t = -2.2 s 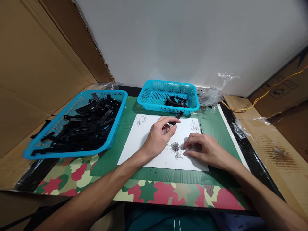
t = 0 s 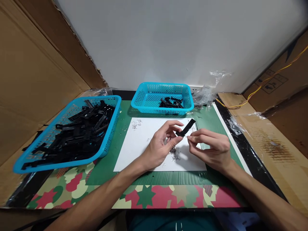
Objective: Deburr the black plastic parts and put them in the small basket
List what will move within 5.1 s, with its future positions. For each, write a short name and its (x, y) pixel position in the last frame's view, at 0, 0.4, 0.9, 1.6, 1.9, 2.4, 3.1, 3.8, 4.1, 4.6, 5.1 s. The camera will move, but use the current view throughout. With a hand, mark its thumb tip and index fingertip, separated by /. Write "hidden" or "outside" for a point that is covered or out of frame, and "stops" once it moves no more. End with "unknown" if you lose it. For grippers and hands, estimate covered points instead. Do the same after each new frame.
long black plastic part: (186, 128) (189, 130) (189, 130) (188, 130) (188, 129) (189, 130) (186, 127) (184, 132) (181, 135) (184, 137) (181, 141)
thin metal deburring tool: (196, 126) (196, 126) (196, 126) (196, 126) (196, 126) (196, 126) (196, 126) (196, 126) (196, 127) (204, 120) (186, 128)
left hand: (183, 137)/(184, 126) (186, 140)/(189, 128) (185, 140)/(190, 128) (185, 139)/(190, 128) (185, 137)/(189, 128) (186, 140)/(192, 128) (183, 133)/(187, 127) (180, 138)/(180, 132) (179, 140)/(179, 137) (180, 142)/(182, 140) (183, 144)/(183, 142)
right hand: (191, 140)/(191, 148) (191, 140)/(191, 151) (191, 140)/(192, 151) (189, 140)/(191, 150) (190, 141)/(193, 150) (190, 144)/(193, 153) (191, 136)/(185, 134) (197, 127)/(195, 127) (199, 130)/(206, 135) (198, 127)/(200, 131) (184, 133)/(182, 133)

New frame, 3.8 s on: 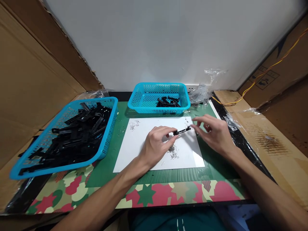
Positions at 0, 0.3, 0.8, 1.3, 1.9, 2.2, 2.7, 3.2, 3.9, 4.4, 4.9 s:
long black plastic part: (181, 131) (179, 134) (182, 136) (180, 140) (181, 140) (180, 138) (176, 125) (148, 104) stops
thin metal deburring tool: (193, 124) (193, 126) (200, 118) (182, 127) (183, 127) (186, 125) (201, 122) hidden hidden (204, 125) (204, 125)
left hand: (178, 137)/(178, 131) (177, 139)/(177, 136) (178, 141)/(180, 138) (181, 143)/(181, 141) (181, 142)/(180, 143) (180, 141)/(180, 140) (170, 131)/(170, 126) (149, 104)/(151, 99) (88, 153)/(84, 156) (95, 159)/(89, 153) (41, 123)/(55, 130)
right hand: (194, 126)/(192, 126) (197, 128)/(203, 133) (195, 126)/(197, 129) (181, 132)/(179, 132) (183, 133)/(183, 140) (185, 130)/(185, 134) (200, 117)/(205, 123) (197, 125)/(197, 129) (200, 125)/(202, 128) (182, 151)/(181, 153) (182, 150)/(182, 155)

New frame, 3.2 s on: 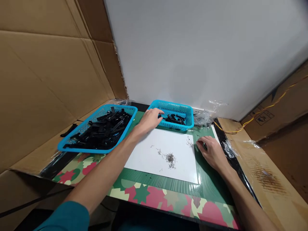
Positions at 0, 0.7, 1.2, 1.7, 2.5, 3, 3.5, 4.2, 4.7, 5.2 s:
left hand: (161, 116)/(163, 113) (113, 142)/(108, 144) (115, 148)/(111, 144) (102, 115)/(102, 121) (185, 144)/(183, 150) (184, 145)/(181, 152) (183, 145)/(183, 133) (184, 150)/(186, 136) (184, 150)/(187, 136) (183, 151)/(188, 138)
right hand: (197, 142)/(197, 146) (199, 142)/(201, 146) (180, 160)/(179, 163) (180, 160)/(180, 165) (187, 146)/(187, 149) (187, 150)/(184, 150) (190, 147)/(188, 147) (190, 149)/(185, 151) (189, 152)/(185, 152) (190, 153)/(184, 153)

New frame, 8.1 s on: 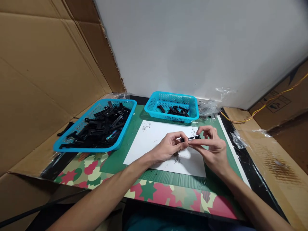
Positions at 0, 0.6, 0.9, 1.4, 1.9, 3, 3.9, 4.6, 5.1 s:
long black plastic part: (191, 138) (188, 134) (186, 132) (189, 130) (191, 133) (194, 135) (196, 137) (193, 140) (190, 144)
left hand: (191, 144)/(187, 145) (189, 138)/(187, 143) (189, 138)/(188, 141) (188, 138)/(191, 139) (192, 144)/(189, 128) (193, 146)/(192, 136) (193, 143)/(193, 138) (190, 145)/(191, 139) (186, 147)/(188, 146)
right hand: (191, 142)/(188, 141) (192, 141)/(189, 140) (192, 141)/(189, 140) (196, 139)/(193, 139) (194, 144)/(192, 146) (195, 146)/(192, 147) (195, 144)/(192, 143) (196, 143)/(192, 144) (211, 139)/(216, 141)

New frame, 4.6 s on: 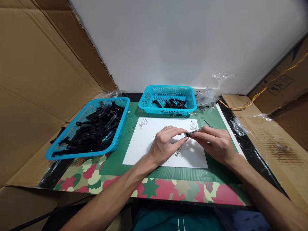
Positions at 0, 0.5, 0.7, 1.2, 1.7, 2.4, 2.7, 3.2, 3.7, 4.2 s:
long black plastic part: (191, 133) (189, 138) (189, 139) (186, 140) (186, 140) (185, 140) (185, 131) (176, 123) (180, 120) (173, 117)
thin metal deburring tool: (208, 124) (208, 124) (209, 128) (188, 129) (185, 132) (190, 132) (211, 119) hidden hidden hidden
left hand: (188, 139)/(189, 133) (184, 140)/(186, 140) (184, 141)/(185, 141) (187, 143)/(187, 143) (187, 143)/(185, 144) (187, 143)/(186, 143) (181, 134)/(181, 132) (178, 127)/(176, 124) (180, 129)/(185, 129) (175, 125)/(178, 126)
right hand: (195, 136)/(190, 137) (210, 129)/(215, 131) (215, 131)/(216, 133) (190, 134)/(190, 132) (188, 136)/(190, 135) (191, 134)/(190, 136) (210, 123)/(208, 120) (200, 128)/(200, 130) stops

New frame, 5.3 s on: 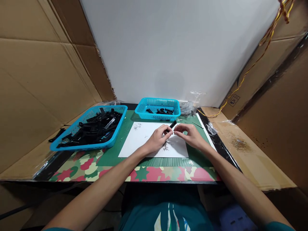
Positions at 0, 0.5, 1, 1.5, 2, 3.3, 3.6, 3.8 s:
long black plastic part: (171, 127) (171, 130) (175, 137) stops
thin metal deburring tool: (198, 125) (198, 125) (198, 125) (198, 125) hidden (182, 132) stops
left hand: (173, 131)/(172, 134) (172, 132)/(174, 127) (174, 138)/(179, 137) stops
right hand: (174, 132)/(174, 134) (180, 130)/(180, 133) (182, 137)/(183, 140) (182, 137)/(183, 139) (188, 130)/(189, 131) (180, 132)/(183, 133) (180, 133)/(182, 135) (180, 133)/(182, 136)

